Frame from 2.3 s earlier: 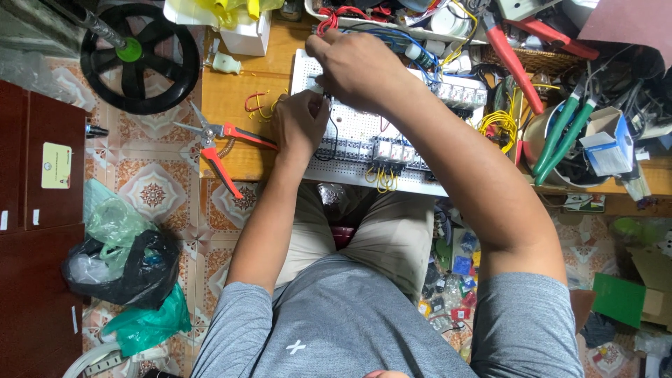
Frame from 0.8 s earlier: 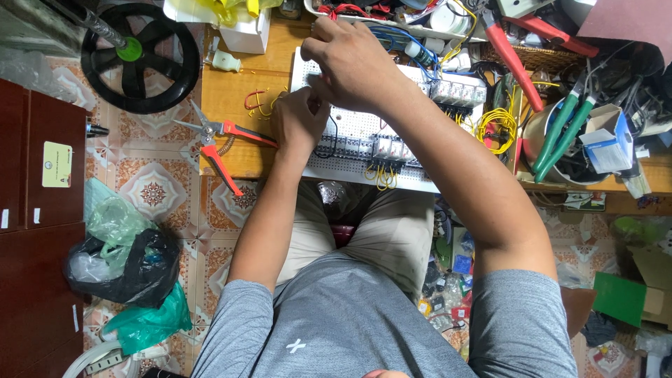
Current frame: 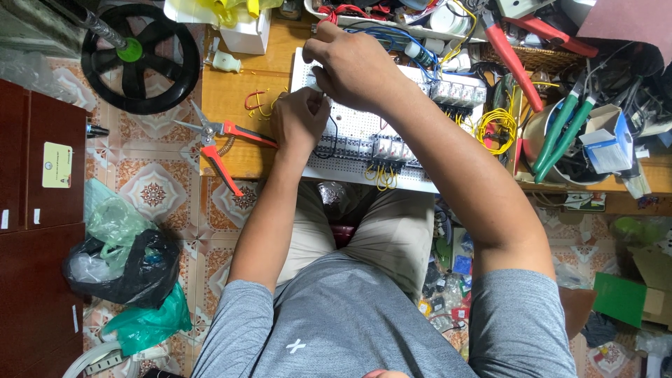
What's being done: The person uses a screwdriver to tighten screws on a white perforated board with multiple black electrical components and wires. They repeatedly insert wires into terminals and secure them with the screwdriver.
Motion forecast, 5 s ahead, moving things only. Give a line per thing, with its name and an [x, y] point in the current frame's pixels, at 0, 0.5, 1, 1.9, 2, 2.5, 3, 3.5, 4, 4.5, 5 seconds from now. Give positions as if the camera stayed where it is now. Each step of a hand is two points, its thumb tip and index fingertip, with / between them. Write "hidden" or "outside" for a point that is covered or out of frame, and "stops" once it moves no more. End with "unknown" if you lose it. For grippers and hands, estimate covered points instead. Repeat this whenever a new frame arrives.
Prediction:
blue and orange screwdriver: hidden hidden hidden [368, 95] [372, 97] [383, 101] [382, 105] [378, 107] [378, 107] [369, 79] [349, 77]
short black wire: [336, 133] [336, 133] [335, 134] [335, 136] [335, 136] [338, 142] [323, 148] [323, 148] hidden hidden hidden
left hand: [324, 99]/[321, 107] [325, 98]/[321, 107] [324, 100]/[321, 107] [324, 99]/[319, 103] [324, 100]/[319, 100] [322, 106]/[319, 102] [292, 110]/[282, 100] [270, 119]/[252, 107] [276, 98]/[263, 86] [341, 109]/[322, 96] [333, 108]/[321, 91]
right hand: [323, 72]/[314, 59] [308, 75]/[316, 60] [323, 74]/[310, 59] [357, 99]/[354, 80] [362, 102]/[358, 84] [366, 103]/[372, 87] [374, 102]/[372, 88] [371, 103]/[370, 92] [368, 104]/[371, 92] [355, 79]/[360, 58] [345, 80]/[334, 60]

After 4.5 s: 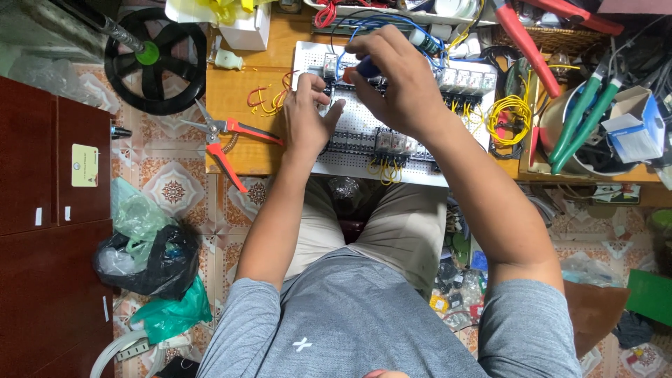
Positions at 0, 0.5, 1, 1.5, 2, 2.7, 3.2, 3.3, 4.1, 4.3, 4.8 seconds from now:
blue and orange screwdriver: [362, 70] [344, 70] [337, 65] [335, 64] stops
left hand: [342, 103]/[322, 90] [334, 101]/[320, 85] [335, 100]/[321, 83] [335, 102]/[319, 88] [340, 110]/[321, 91] [336, 110]/[330, 107] stops
right hand: [348, 71]/[351, 49] [341, 72]/[327, 52] [336, 71]/[318, 32] [325, 70]/[335, 40] [326, 61]/[334, 32] [326, 70]/[328, 38] [315, 77]/[332, 44] [307, 75]/[341, 47] [337, 69]/[328, 45] [311, 74]/[334, 44] [336, 68]/[323, 33]

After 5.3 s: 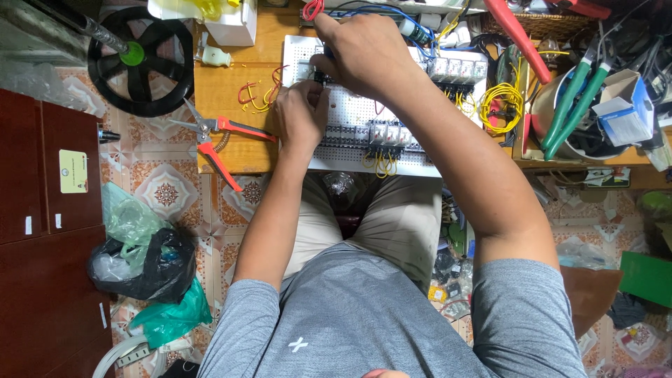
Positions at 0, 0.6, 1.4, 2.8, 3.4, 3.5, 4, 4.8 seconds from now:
blue and orange screwdriver: [329, 53] [332, 51] [324, 53] hidden [345, 56] [368, 58] [363, 115] [476, 115]
short black wire: hidden hidden hidden hidden hidden hidden [317, 118] [267, 116]
left hand: [325, 89]/[322, 95] [324, 92]/[322, 97] [326, 89]/[322, 97] [318, 93]/[320, 94] [317, 92]/[316, 94] [327, 92]/[319, 97] [336, 133]/[336, 134] [285, 89]/[265, 79]
right hand: [318, 61]/[331, 30] [310, 67]/[329, 27] [320, 60]/[317, 34] [324, 61]/[325, 34] [338, 62]/[354, 50] [366, 67]/[385, 53] [346, 131]/[347, 121] [471, 119]/[485, 107]

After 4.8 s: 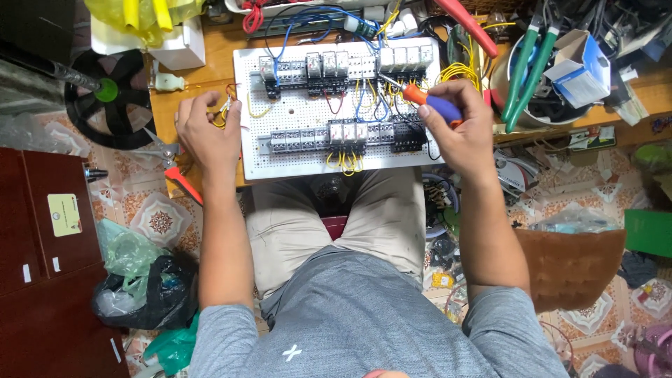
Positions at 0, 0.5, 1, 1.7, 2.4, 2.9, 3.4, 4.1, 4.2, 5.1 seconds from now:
blue and orange screwdriver: [425, 100] [386, 80] [359, 66] [349, 67] stops
short black wire: [224, 133] [195, 136] stops
left hand: [240, 104]/[218, 97] [345, 109]/[337, 107] [336, 108]/[339, 104] [335, 105]/[333, 113] stops
right hand: [421, 105]/[433, 91] [370, 86]/[391, 67] [341, 75]/[362, 56] [337, 79]/[352, 57] [343, 70]/[333, 43] [339, 70]/[344, 48] [342, 72]/[336, 45] [325, 67]/[351, 47] [333, 64]/[352, 48] [333, 69]/[340, 50]

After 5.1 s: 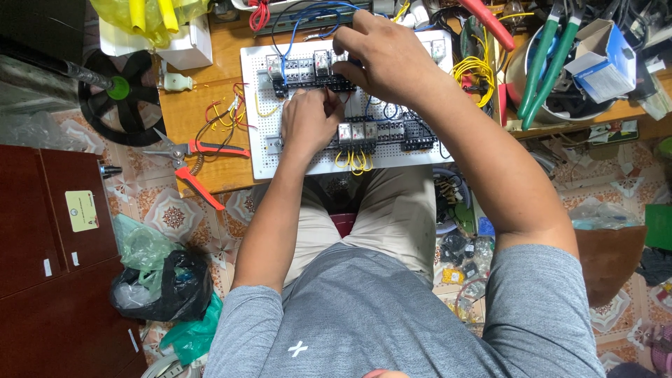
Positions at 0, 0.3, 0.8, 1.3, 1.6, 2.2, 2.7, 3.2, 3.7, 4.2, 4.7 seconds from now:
blue and orange screwdriver: [354, 61] [351, 64] [353, 60] [352, 60] [353, 63] [350, 67] [351, 64] [371, 58] [411, 69] [380, 93] [412, 95]
right hand: [338, 68]/[345, 48] [331, 77]/[340, 48] [346, 70]/[340, 50] [332, 75]/[347, 51] [351, 72]/[344, 50] [343, 75]/[342, 52] [319, 80]/[343, 52] [344, 57]/[365, 51] [387, 84]/[393, 57] [358, 105]/[357, 97] [388, 83]/[383, 84]

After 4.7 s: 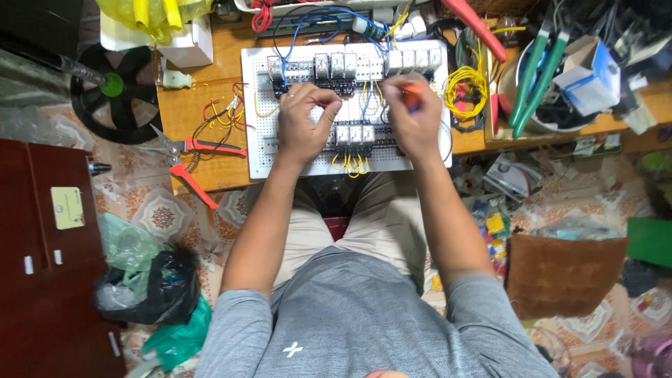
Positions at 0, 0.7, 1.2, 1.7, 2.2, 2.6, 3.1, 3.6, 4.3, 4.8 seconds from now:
blue and orange screwdriver: [411, 98] [508, 333] [497, 334] [361, 161] [293, 89] [295, 85] stops
long black wire: [292, 12] [292, 12] [292, 12] [292, 12] [292, 12] [292, 12] [292, 12] [294, 5] outside [296, 7]
left hand: [339, 100]/[340, 104] [236, 114]/[216, 118] [260, 116]/[247, 106] [342, 172]/[360, 175] [289, 100]/[309, 111] [292, 95]/[306, 111] stops
right hand: [387, 85]/[383, 86] [424, 151]/[415, 157] [406, 185]/[386, 178] [351, 174]/[328, 149] [362, 86]/[365, 48] [364, 86]/[375, 62] [366, 84]/[382, 65] [375, 47]/[369, 50] [374, 15]/[383, 16] [379, 75]/[386, 56]

